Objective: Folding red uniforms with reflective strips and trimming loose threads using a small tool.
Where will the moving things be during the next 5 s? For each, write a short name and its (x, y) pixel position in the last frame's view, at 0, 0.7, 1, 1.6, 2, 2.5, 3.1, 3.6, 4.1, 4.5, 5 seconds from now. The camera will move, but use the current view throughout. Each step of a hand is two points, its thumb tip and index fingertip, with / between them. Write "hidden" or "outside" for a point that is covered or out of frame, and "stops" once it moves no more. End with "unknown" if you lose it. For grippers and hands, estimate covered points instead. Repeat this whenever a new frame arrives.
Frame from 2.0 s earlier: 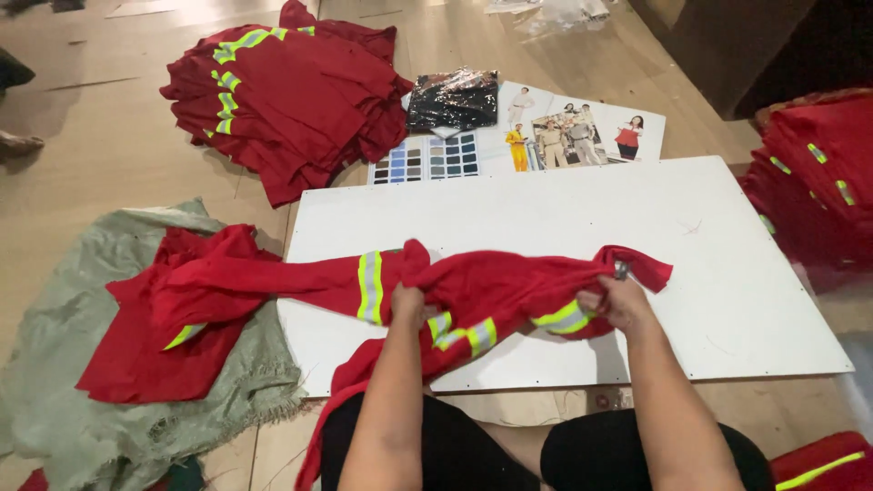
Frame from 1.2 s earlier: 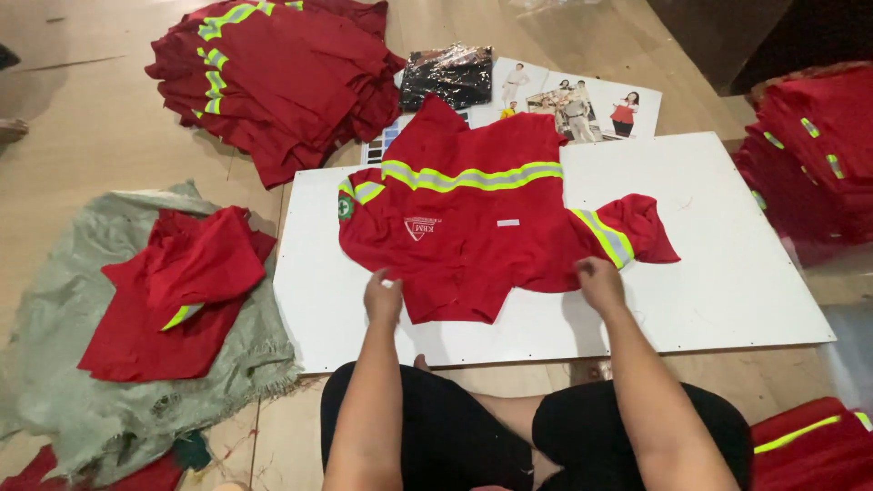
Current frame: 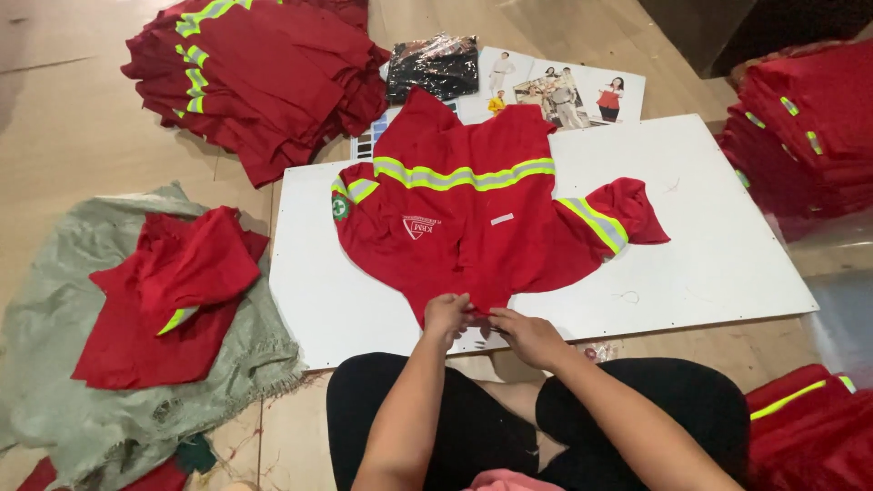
small black thread snips: (488, 322) (504, 306) (506, 304) (497, 312) (498, 314) (506, 318) stops
left hand: (464, 294)/(468, 305) (479, 307)/(476, 316) (465, 318)/(470, 321) (480, 307)/(479, 314) (482, 322)/(484, 328) (480, 324)/(480, 322) (477, 324)/(479, 324) (473, 323)/(474, 322) (478, 324)/(479, 323) (490, 339)/(485, 341) (475, 318)/(476, 320)
right hand: (506, 332)/(489, 321) (498, 311)/(500, 308) (498, 309)/(503, 308) (493, 317)/(500, 315) (492, 321)/(499, 316) (500, 322)/(509, 321) stops

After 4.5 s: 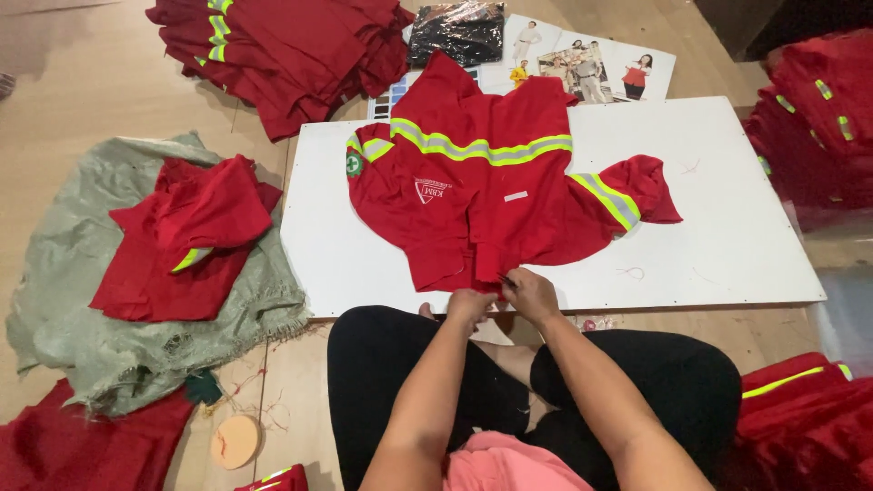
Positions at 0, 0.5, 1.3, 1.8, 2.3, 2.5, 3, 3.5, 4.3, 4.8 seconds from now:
left hand: (494, 299)/(489, 301) (480, 279)/(481, 281) (492, 295)/(491, 297) (486, 300)/(491, 306) (489, 292)/(490, 293) (488, 291)/(489, 292) (502, 312)/(497, 317) (489, 296)/(491, 295) (431, 288)/(471, 282) (480, 293)/(481, 290)

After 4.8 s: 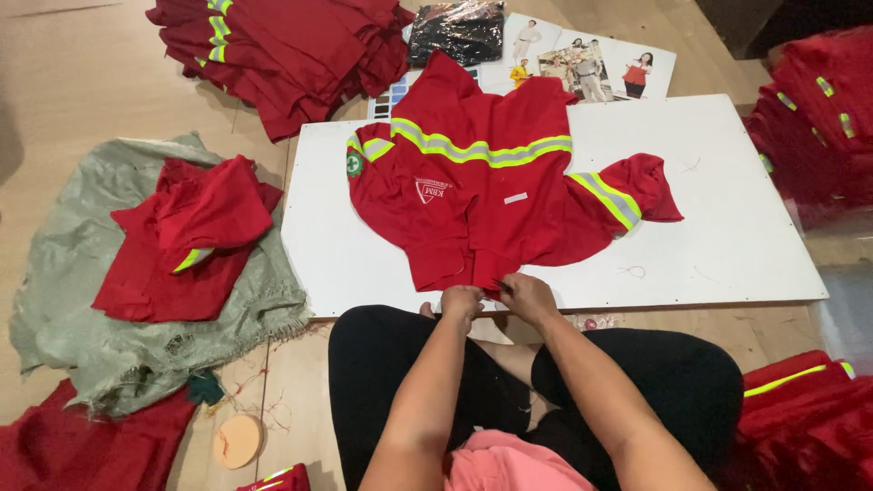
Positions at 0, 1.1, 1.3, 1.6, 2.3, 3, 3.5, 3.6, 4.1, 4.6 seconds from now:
small black thread snips: (505, 286) (503, 286) (503, 287) (505, 286) (509, 284) (526, 267) (519, 264) (507, 269) (502, 278) (507, 278)
left hand: (480, 293)/(480, 290) (486, 294)/(488, 292) (488, 293)/(490, 296) (494, 315)/(494, 315) (480, 297)/(478, 303) (452, 268)/(453, 266) (478, 258)/(471, 256) (484, 263)/(482, 266) (479, 279)/(477, 286) (497, 322)/(492, 318)
right hand: (503, 295)/(508, 293) (502, 296)/(508, 295) (501, 296)/(506, 294) (502, 295)/(508, 293) (508, 292)/(512, 290) (523, 280)/(524, 281) (506, 268)/(510, 253) (487, 283)/(493, 252) (488, 290)/(489, 278) (495, 289)/(495, 277)

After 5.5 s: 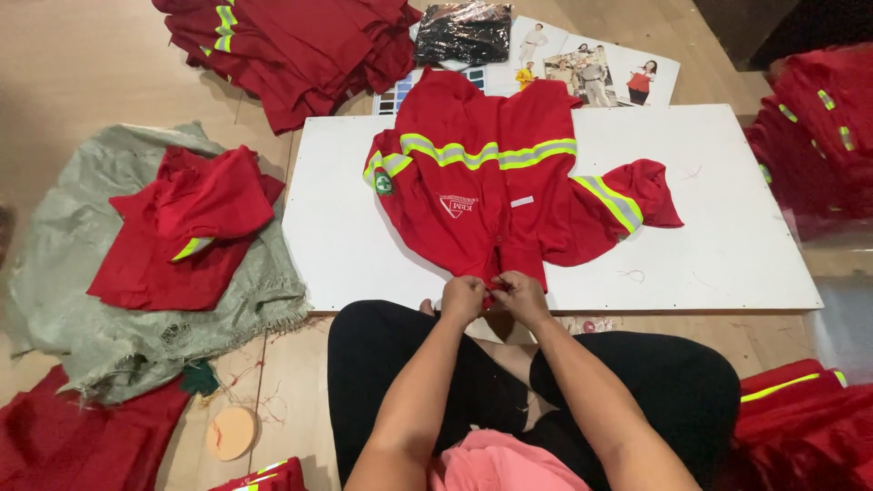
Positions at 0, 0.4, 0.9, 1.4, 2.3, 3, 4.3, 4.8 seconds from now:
small black thread snips: (501, 284) (505, 284) (502, 287) (502, 286) (500, 289) (512, 281) (521, 269) (513, 274)
left hand: (482, 289)/(484, 288) (484, 304)/(486, 306) (481, 293)/(484, 293) (494, 323)/(486, 323) (479, 301)/(478, 304) (487, 321)/(485, 324) (518, 331)/(507, 318) (481, 275)/(478, 279)
right hand: (493, 297)/(495, 283) (498, 296)/(498, 285) (495, 299)/(495, 287) (495, 299)/(496, 288) (496, 301)/(492, 290) (508, 294)/(506, 286) (502, 276)/(510, 278) (491, 291)/(499, 272)

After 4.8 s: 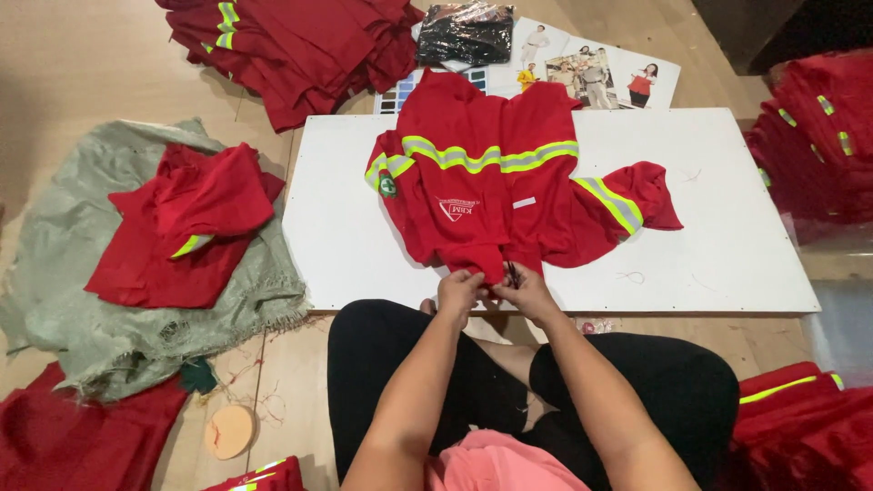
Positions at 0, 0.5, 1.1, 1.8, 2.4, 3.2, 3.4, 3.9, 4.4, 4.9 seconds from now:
left hand: (480, 274)/(476, 279) (481, 279)/(472, 274) (482, 280)/(473, 276) (481, 276)/(475, 274) (481, 278)/(476, 274) (485, 287)/(480, 277) (482, 296)/(478, 286) (485, 288)/(485, 289) (493, 305)/(495, 308) (487, 289)/(487, 295)
right hand: (489, 290)/(498, 271) (493, 285)/(501, 259) stops

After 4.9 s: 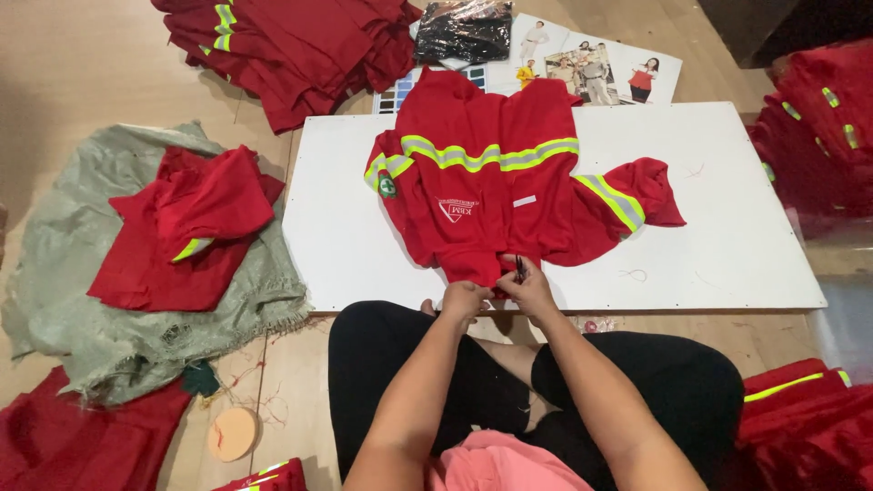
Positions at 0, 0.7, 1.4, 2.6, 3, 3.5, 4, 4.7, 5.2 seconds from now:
left hand: (488, 289)/(488, 294) (491, 303)/(493, 303) (495, 298)/(496, 298) (488, 300)/(487, 302) (487, 289)/(485, 295) (504, 323)/(506, 328) (492, 295)/(500, 276) (490, 287)/(489, 278) (489, 288)/(492, 282)

